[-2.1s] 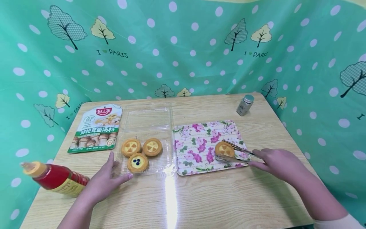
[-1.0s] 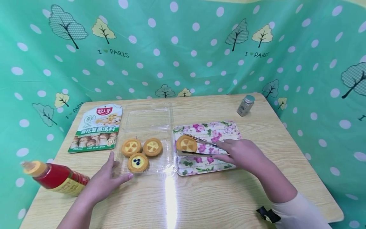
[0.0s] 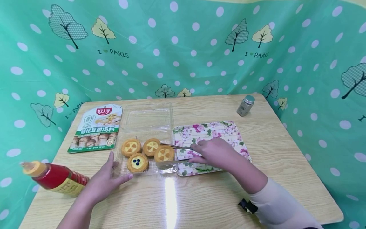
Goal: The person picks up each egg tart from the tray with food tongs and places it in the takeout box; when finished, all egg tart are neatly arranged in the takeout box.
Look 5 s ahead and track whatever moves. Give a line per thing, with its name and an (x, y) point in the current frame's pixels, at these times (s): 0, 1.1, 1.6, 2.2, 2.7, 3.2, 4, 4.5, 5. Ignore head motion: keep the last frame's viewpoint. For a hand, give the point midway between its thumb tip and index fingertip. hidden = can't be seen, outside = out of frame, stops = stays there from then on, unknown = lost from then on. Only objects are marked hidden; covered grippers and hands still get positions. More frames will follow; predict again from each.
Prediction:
metal food tongs: (181, 154) (189, 141) (209, 134) (245, 128) (259, 132) (260, 140) (259, 142) stops
right hand: (188, 157) (196, 151) (216, 139) (250, 136) (264, 139) (263, 144) (256, 141) (219, 115) (183, 114)

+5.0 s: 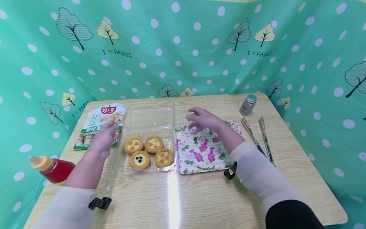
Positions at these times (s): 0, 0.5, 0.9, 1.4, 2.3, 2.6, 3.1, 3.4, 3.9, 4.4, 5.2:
clear plastic takeout box: (148, 142) (148, 141) (148, 140) (147, 138) (146, 146) (146, 146) (146, 149) stops
left hand: (110, 122) (118, 131) (118, 129) (116, 127) (114, 126) (114, 128) (111, 144) (110, 153) (114, 173) stops
right hand: (185, 113) (172, 127) (171, 126) (171, 126) (172, 124) (172, 126) (173, 138) (173, 146) (174, 155) stops

